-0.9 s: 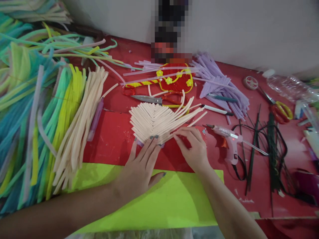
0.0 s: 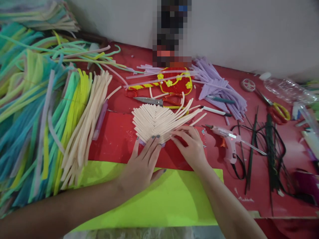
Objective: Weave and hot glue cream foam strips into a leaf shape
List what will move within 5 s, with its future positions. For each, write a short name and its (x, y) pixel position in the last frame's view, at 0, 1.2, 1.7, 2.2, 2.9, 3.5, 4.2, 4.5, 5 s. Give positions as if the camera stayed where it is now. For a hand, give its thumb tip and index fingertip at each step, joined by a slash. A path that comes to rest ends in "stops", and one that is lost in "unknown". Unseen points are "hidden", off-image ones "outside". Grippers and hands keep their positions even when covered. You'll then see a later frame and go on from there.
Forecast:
left hand: (163, 166)/(161, 145) (146, 139)/(143, 133) (126, 128)/(139, 126) (126, 129)/(138, 132) (122, 125)/(131, 118) (128, 126)/(134, 119) (141, 130)/(137, 120) (136, 129)/(133, 115) (137, 130)/(137, 119)
right hand: (174, 136)/(171, 134) (160, 134)/(164, 132) (170, 134)/(167, 132) (155, 144)/(153, 141) (178, 131)/(174, 131) (177, 131)/(173, 131) (200, 129)/(193, 124) (194, 130)/(178, 127) (177, 136)/(174, 132)

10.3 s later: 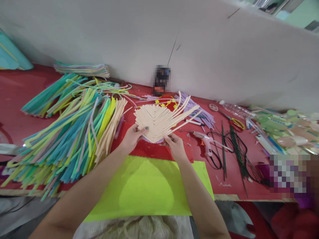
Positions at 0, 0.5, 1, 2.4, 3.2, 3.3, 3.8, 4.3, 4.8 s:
left hand: (149, 128)/(148, 123) (149, 129)/(147, 123) (149, 129)/(147, 123) (150, 129)/(148, 123) (148, 128)/(150, 126) (149, 129)/(152, 127) (155, 135)/(155, 131) stops
right hand: (164, 136)/(162, 136) (162, 136)/(159, 140) (163, 136)/(160, 140) (168, 132)/(167, 139) (169, 133)/(170, 138) (170, 132)/(170, 137) (169, 132)/(167, 137) (167, 133)/(165, 138) (166, 134)/(164, 137)

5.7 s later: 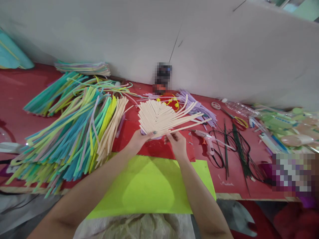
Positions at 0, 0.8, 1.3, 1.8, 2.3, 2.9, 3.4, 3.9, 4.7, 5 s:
cream woven strip leaf: (158, 118) (158, 119) (159, 119) (159, 122) (159, 121) (162, 123) (160, 130) (158, 123) (157, 135) (155, 136)
left hand: (156, 133)/(155, 129) (157, 134)/(156, 129) (157, 134)/(156, 130) (160, 138)/(158, 131) (160, 140)/(158, 131) (161, 141)/(159, 133) (151, 128)/(150, 126) (151, 131)/(148, 122) (144, 129)/(146, 134) (140, 128)/(140, 137)
right hand: (167, 132)/(167, 136) (167, 132)/(167, 137) (168, 132)/(168, 136) (167, 133)/(167, 137) (166, 134)/(166, 137) (170, 131)/(169, 134) (171, 131)/(168, 131) (169, 132)/(168, 129) (167, 130)/(168, 126) (162, 128)/(164, 124)

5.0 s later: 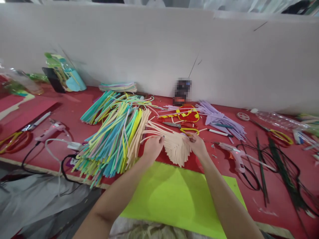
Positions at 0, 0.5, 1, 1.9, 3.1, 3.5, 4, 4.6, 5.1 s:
pink hot glue gun: (235, 153) (235, 153) (235, 153) (235, 153) (235, 153) (237, 152) (236, 152) (234, 142) (199, 133)
left hand: (163, 137)/(162, 145) (161, 139)/(158, 146) (170, 144)/(169, 147) (170, 146)/(169, 149) (183, 156)/(181, 156) (182, 155)/(182, 144) (182, 157)/(179, 145) (181, 156)/(180, 145) (171, 144)/(168, 148)
right hand: (183, 138)/(185, 134) (180, 136)/(180, 132) (200, 135)/(198, 135) (183, 135)/(184, 134) (187, 139)/(187, 139) (238, 151)/(238, 153) (233, 154)/(236, 157) (230, 145)/(233, 147) (196, 138)/(198, 139)

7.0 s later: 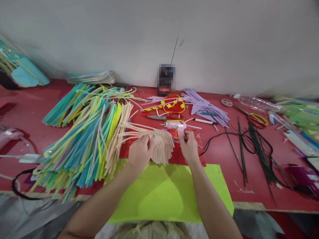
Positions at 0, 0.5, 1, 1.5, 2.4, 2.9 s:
pink hot glue gun: (180, 127) (189, 125) (203, 126) (199, 130) stops
left hand: (150, 139)/(149, 146) (161, 146)/(162, 138) (167, 151)/(166, 138) (173, 150)/(170, 135) (173, 145)/(170, 136) (174, 145)/(171, 136)
right hand: (179, 133)/(181, 133) (186, 130)/(190, 130) (201, 131)/(204, 131) (191, 135)/(199, 135) (189, 139)/(199, 137) (189, 139)/(199, 137)

